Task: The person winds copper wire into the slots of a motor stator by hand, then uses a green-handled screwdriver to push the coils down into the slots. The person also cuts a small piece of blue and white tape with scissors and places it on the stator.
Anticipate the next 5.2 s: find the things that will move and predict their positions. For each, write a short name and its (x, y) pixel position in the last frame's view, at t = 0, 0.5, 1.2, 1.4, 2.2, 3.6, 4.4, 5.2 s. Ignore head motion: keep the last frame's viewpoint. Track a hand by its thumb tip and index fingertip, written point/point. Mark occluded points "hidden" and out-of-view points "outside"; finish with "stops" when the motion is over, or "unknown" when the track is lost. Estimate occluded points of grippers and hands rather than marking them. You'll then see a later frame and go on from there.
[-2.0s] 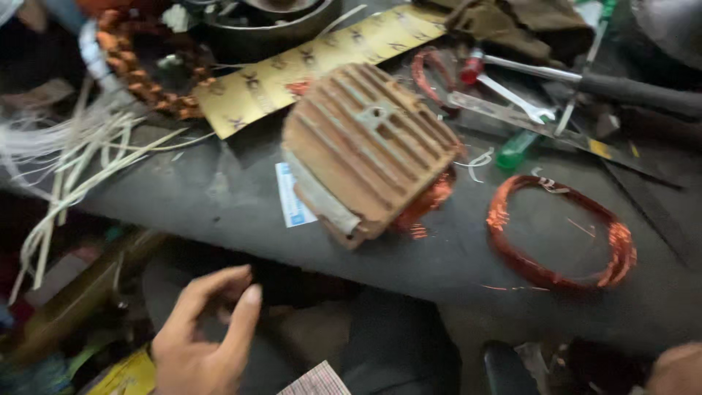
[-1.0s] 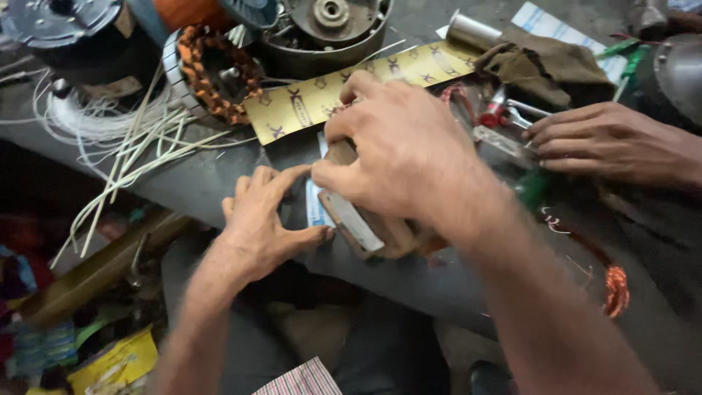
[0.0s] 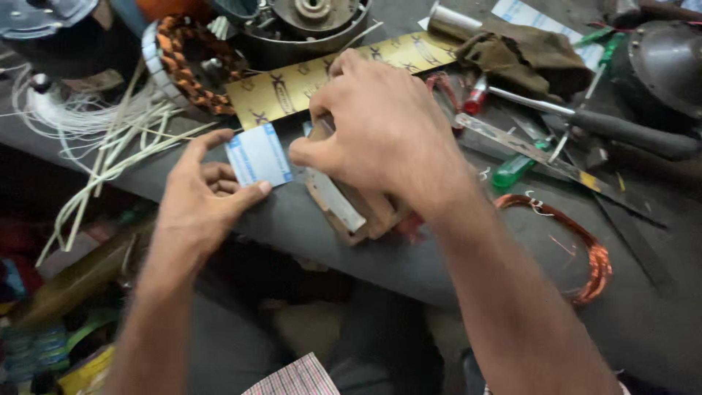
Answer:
rusty finned motor stator housing: (360, 181) (375, 151) stops
square piece of blue and white insulation paper: (259, 157) (261, 171) (211, 141) (170, 167) (255, 166) (297, 40) hidden (274, 131)
narrow strip of blue and white insulation paper: (307, 128) (307, 128) (307, 128) (307, 128) (307, 128) (307, 128) (307, 128) (321, 154)
long yellow printed paper sheet: (324, 79) (324, 79) (324, 79) (324, 79) (324, 79) (359, 35) (321, 16) (321, 16)
left hand: (266, 189)/(233, 136) (277, 206)/(256, 157) (239, 177)/(184, 133) (212, 201)/(164, 155) (243, 175)/(226, 160) (291, 12)/(285, 5) (313, 143)/(337, 127) (322, 156)/(336, 148)
right hand: (304, 153)/(330, 122) (364, 295)/(363, 296) unknown

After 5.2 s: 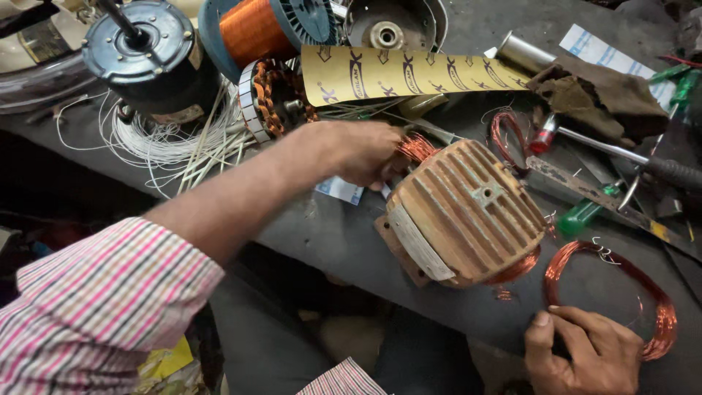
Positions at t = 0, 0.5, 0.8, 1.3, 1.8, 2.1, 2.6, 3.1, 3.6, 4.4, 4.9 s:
narrow strip of blue and white insulation paper: (386, 191) (420, 105) (388, 101) (327, 258) (356, 286) (365, 294) (327, 286) (359, 279) (369, 271) (420, 316) (491, 375)
green-handled scissors: (428, 132) (428, 132) (428, 132) (428, 132) (428, 132) (428, 132) (428, 132) (428, 132) (394, 148) (600, 291) outside
left hand: (378, 185)/(391, 177) (402, 117)/(408, 103) (371, 105)/(372, 95) (305, 260)/(300, 247) (339, 286)/(330, 271) (351, 290)/(346, 278) (320, 288)/(311, 282) (350, 280)/(348, 279) (360, 273)/(361, 273) (401, 322)/(402, 301) (463, 365)/(461, 345)
right hand: (539, 319)/(540, 324) (543, 309)/(547, 314) (540, 307)/(542, 313) (564, 327)/(567, 321) (609, 363)/(612, 355) (545, 349)/(547, 347) (519, 335)/(524, 326) (528, 171)/(527, 151) (420, 169)/(406, 138) (602, 363)/(588, 321) outside

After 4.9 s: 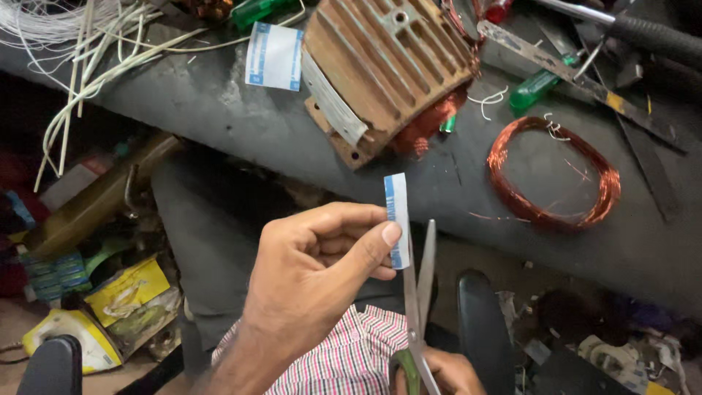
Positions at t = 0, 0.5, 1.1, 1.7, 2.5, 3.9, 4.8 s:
narrow strip of blue and white insulation paper: (398, 221) (399, 227) (396, 227) (389, 225) (406, 251) (208, 214) (410, 274)
green-handled scissors: (416, 335) (414, 331) (412, 330) (409, 326) (412, 329) (261, 58) (261, 58)
left hand: (389, 233)/(394, 221) (390, 237)/(396, 224) (388, 240)/(393, 226) (384, 228)/(390, 225) (404, 251)/(410, 250) (191, 222)/(186, 212) (384, 291)/(403, 252)
right hand: (436, 373)/(399, 362) (444, 381)/(402, 371) (396, 384)/(412, 386) (393, 380)/(408, 382) (387, 370)/(396, 354) (239, 216)/(236, 165) (415, 282)/(410, 257)

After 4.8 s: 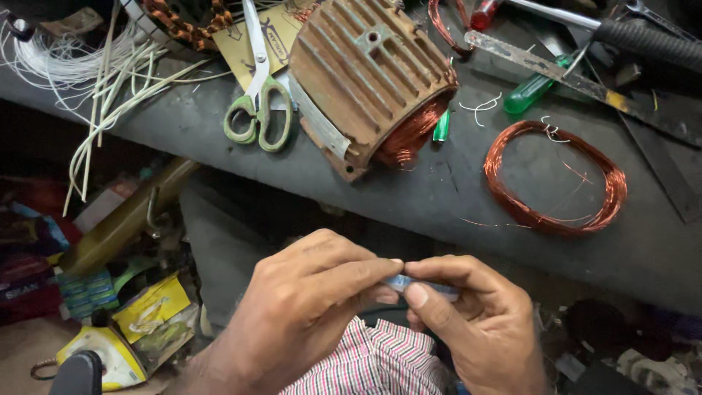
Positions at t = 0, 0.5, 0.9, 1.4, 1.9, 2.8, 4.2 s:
narrow strip of blue and white insulation paper: (408, 284) (396, 276) (384, 276) (384, 276) (392, 283) (401, 283) (425, 272)
left hand: (380, 302)/(394, 262) (356, 293)/(385, 264) (351, 287)/(366, 264) (344, 283)/(351, 265) (367, 305)/(393, 260) (370, 304)/(393, 271) (432, 285)/(435, 275)
right hand: (417, 293)/(412, 268) (402, 285)/(410, 255) (397, 291)/(404, 261) (402, 296)/(408, 256) (414, 294)/(414, 259) (415, 296)/(423, 273) (431, 296)/(429, 280)

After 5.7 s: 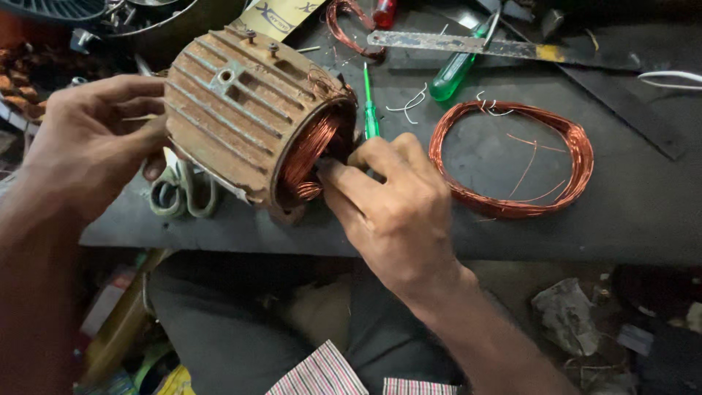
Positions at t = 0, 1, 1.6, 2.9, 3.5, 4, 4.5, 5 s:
rusty finned motor stator housing: (258, 121) (259, 124) (271, 124) (276, 125) (281, 121) (271, 119) stops
left hand: (179, 116)/(183, 90) (223, 102)/(215, 81) (239, 99)/(249, 88) (243, 96)/(253, 91) (253, 96)/(261, 88) (239, 105)/(247, 95) (233, 96)/(241, 95) (234, 94)/(244, 87)
right hand: (327, 181)/(325, 167) (326, 177)/(330, 162) (329, 174)/(338, 162) (337, 177)/(337, 160) (337, 169)/(334, 150) (339, 174)/(334, 156) (328, 168)/(333, 150) (333, 171)/(333, 154)

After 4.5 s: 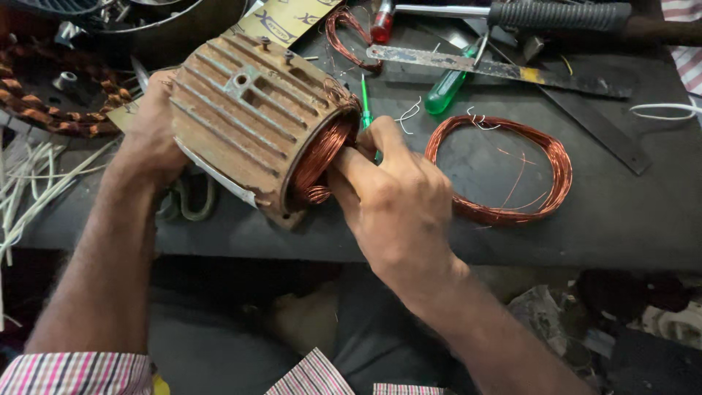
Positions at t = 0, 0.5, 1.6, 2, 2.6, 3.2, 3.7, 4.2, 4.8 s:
left hand: (227, 99)/(234, 98) (229, 98)/(239, 91) (233, 102)/(242, 88) (234, 104)/(244, 96) (235, 106)/(242, 102) (233, 107)/(242, 96) (238, 108)/(240, 81) (231, 105)/(230, 83) (235, 112)/(240, 100)
right hand: (326, 173)/(333, 157) (331, 176)/(332, 160) (335, 179)/(344, 168) (362, 186)/(355, 163) (354, 189)/(349, 165) (332, 197)/(350, 176) (350, 182)/(345, 168) (345, 196)/(355, 176) (336, 177)/(340, 158)

